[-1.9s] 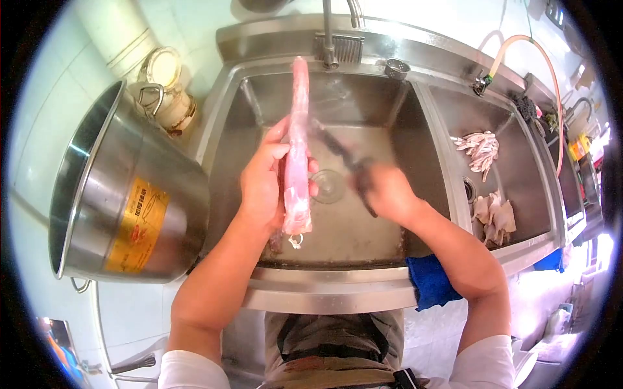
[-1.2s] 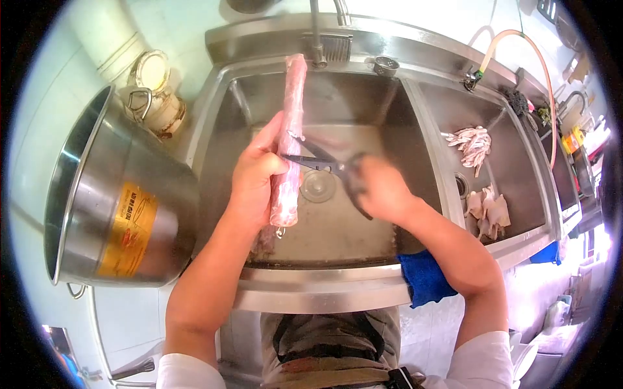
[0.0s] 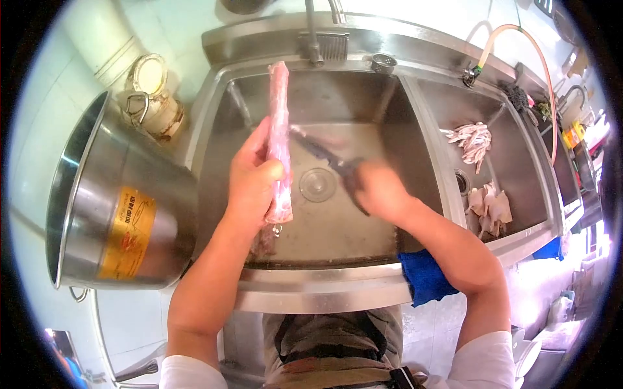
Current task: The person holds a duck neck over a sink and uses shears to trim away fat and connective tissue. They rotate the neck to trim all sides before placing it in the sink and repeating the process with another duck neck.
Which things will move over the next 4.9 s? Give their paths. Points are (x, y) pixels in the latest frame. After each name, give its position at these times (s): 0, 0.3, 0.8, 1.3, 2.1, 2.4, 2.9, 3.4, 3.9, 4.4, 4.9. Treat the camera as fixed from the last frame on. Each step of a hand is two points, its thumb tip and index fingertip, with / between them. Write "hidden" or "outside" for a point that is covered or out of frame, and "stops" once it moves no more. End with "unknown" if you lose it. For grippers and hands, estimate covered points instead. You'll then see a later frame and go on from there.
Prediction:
raw pink duck neck: (279, 144) (283, 149) (291, 153) (293, 154) (296, 157) (290, 155) (290, 155) (289, 153) (292, 163) (296, 165) (288, 169)
left hand: (283, 169)/(275, 120) (286, 173)/(280, 126) (291, 178)/(285, 131) (306, 167)/(305, 158) (300, 172)/(308, 154) (292, 167)/(301, 153) (291, 167)/(301, 155) (290, 173)/(298, 156) (290, 175)/(306, 164) (299, 163)/(307, 153) (306, 173)/(299, 154)
right hand: (353, 186)/(361, 182) (357, 179)/(366, 174) (355, 181)/(364, 172) (358, 175)/(363, 166) (360, 178)/(369, 171) (360, 182)/(366, 172) (358, 182)/(366, 173) (356, 184)/(363, 180) (347, 187)/(358, 180) (348, 180)/(357, 170) (350, 177)/(360, 169)

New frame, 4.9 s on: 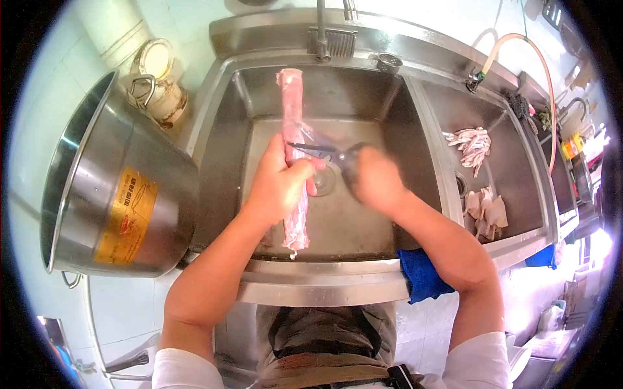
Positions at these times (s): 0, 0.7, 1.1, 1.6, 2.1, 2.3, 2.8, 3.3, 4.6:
raw pink duck neck: (294, 159) (300, 168) (295, 163) (298, 165) (302, 165) (304, 166) (308, 163) (302, 184) (290, 143)
black kitchen shears: (341, 156) (345, 152) (356, 145) (357, 143) (363, 130) (362, 128) (381, 131) (365, 201) (337, 156)
left hand: (312, 164)/(306, 145) (308, 161)/(303, 166) (304, 156)/(305, 159) (308, 157)/(311, 161) (309, 162)/(311, 167) (312, 163)/(314, 167) (315, 168)/(319, 161) (299, 182)/(295, 179) (278, 127)/(289, 137)
right hand: (353, 171)/(363, 164) (361, 175)/(372, 159) (364, 171)/(371, 165) (364, 167)/(374, 161) (375, 156)/(384, 148) (375, 156)/(385, 148) (369, 158)/(372, 164) (378, 212)/(379, 212) (356, 174)/(366, 166)

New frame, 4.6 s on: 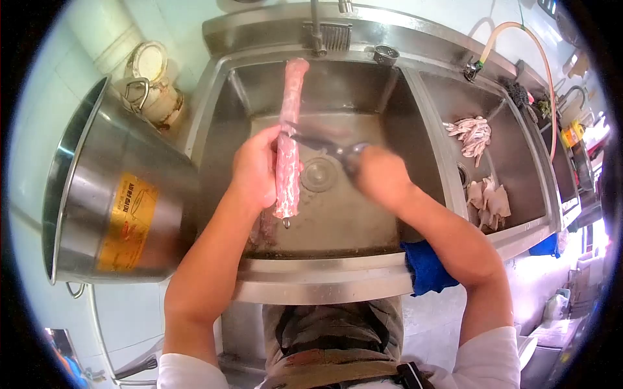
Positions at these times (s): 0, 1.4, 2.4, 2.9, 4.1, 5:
raw pink duck neck: (289, 139) (300, 140) (301, 148) (297, 151) (261, 146) (261, 155)
black kitchen shears: (337, 151) (352, 140) (354, 134) (360, 153) (322, 187) (363, 209)
left hand: (275, 124)/(288, 134) (296, 131)/(304, 122) (293, 135)/(307, 128) (289, 135)/(300, 133) (245, 110)/(271, 120) (262, 131)/(264, 137)
right hand: (357, 168)/(367, 160) (370, 157)/(379, 153) (371, 158)/(379, 147) (370, 176)/(377, 174) (342, 198)/(350, 185) (381, 215)/(384, 213)

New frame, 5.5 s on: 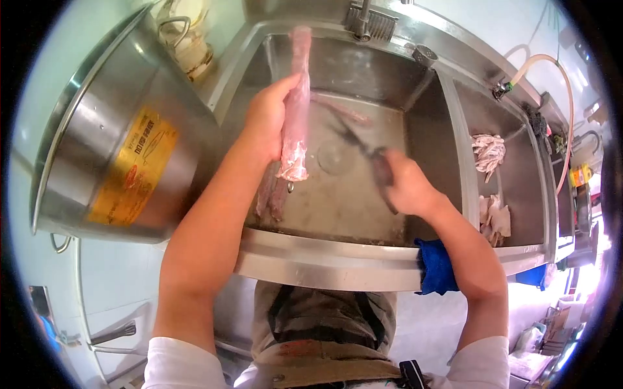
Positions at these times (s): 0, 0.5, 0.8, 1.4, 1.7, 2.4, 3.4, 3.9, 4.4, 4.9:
black kitchen shears: (367, 152) (349, 168) (361, 158) (359, 163) (347, 166) (342, 172) (347, 166) (347, 163) (349, 182) (349, 179)
left hand: (296, 77)/(305, 87) (302, 84)/(308, 96) (291, 77)/(304, 87) (288, 74)/(308, 77) (289, 76)/(313, 78) (297, 84)/(319, 83) (293, 77)/(313, 80) (296, 77)/(315, 79) (283, 68)/(308, 69) (283, 67)/(309, 69)
right hand: (378, 182)/(384, 166) (372, 181)/(380, 174) (368, 187)/(371, 179) (365, 182)/(372, 181) (362, 186)/(369, 170) (357, 186)/(365, 174) (368, 176)/(377, 177) (367, 180)/(373, 171) (368, 190)/(374, 179) (364, 192)/(377, 181)

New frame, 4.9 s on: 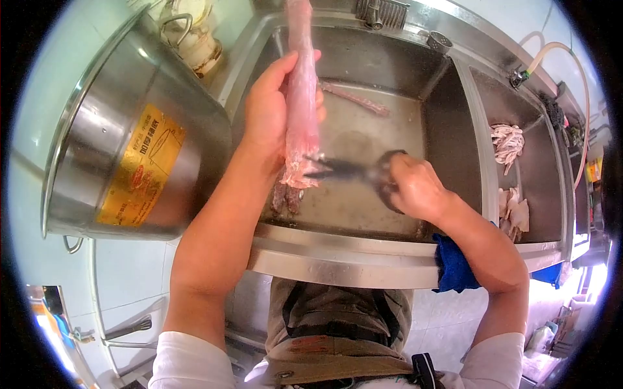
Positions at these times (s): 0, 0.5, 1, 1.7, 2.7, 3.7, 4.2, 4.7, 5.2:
raw pink duck neck: (302, 95) (298, 95) (280, 90) (283, 90) (288, 100) (323, 126) (351, 116) (346, 127) (344, 125)
black kitchen shears: (366, 172) (380, 165) (355, 183) (365, 171) (374, 157) (397, 170) (399, 110) (412, 104) (396, 117)
left hand: (290, 56)/(318, 58) (287, 55)/(311, 59) (269, 55)/(280, 73) (275, 53)/(285, 74) (280, 63)/(281, 76) (327, 124)/(320, 116) (368, 112)/(352, 101) (364, 111)/(349, 110) (361, 107)/(359, 109)
right hand: (382, 185)/(394, 173) (380, 185)/(389, 178) (371, 198)/(377, 189) (389, 191)/(395, 173) (386, 174)/(393, 170) (412, 188)/(411, 186) (414, 143)/(428, 129) (418, 140)/(428, 131) (412, 145)/(425, 134)

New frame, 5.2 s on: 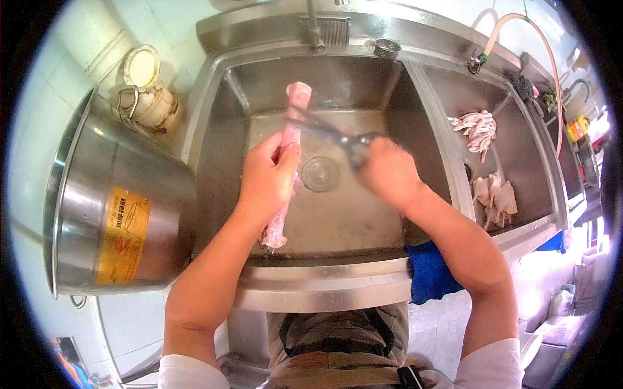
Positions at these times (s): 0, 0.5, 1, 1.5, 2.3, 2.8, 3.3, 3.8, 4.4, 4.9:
raw pink duck neck: (287, 165) (283, 168) (290, 162) (293, 161) (287, 166) (272, 169) (278, 174) (274, 174) (270, 177) (268, 177)
black kitchen shears: (346, 141) (344, 147) (358, 130) (366, 115) (361, 142) (360, 201) (349, 137) (360, 145) (336, 142) (354, 138)
left hand: (299, 146)/(300, 146) (292, 149)/(296, 148) (301, 150)/(299, 144) (300, 152)/(305, 148) (280, 139)/(303, 146) (259, 122)/(295, 135) (271, 129)/(304, 136) (270, 131)/(301, 144) (263, 133)/(299, 144) (262, 135)/(298, 148)
right hand: (366, 166)/(378, 151) (372, 166)/(376, 162) (371, 161)/(380, 149) (379, 151)/(387, 148) (372, 168)/(378, 171) (377, 207)/(381, 204) (364, 170)/(373, 155) (358, 180)/(365, 181) (355, 168)/(360, 166) (357, 177)/(364, 179)

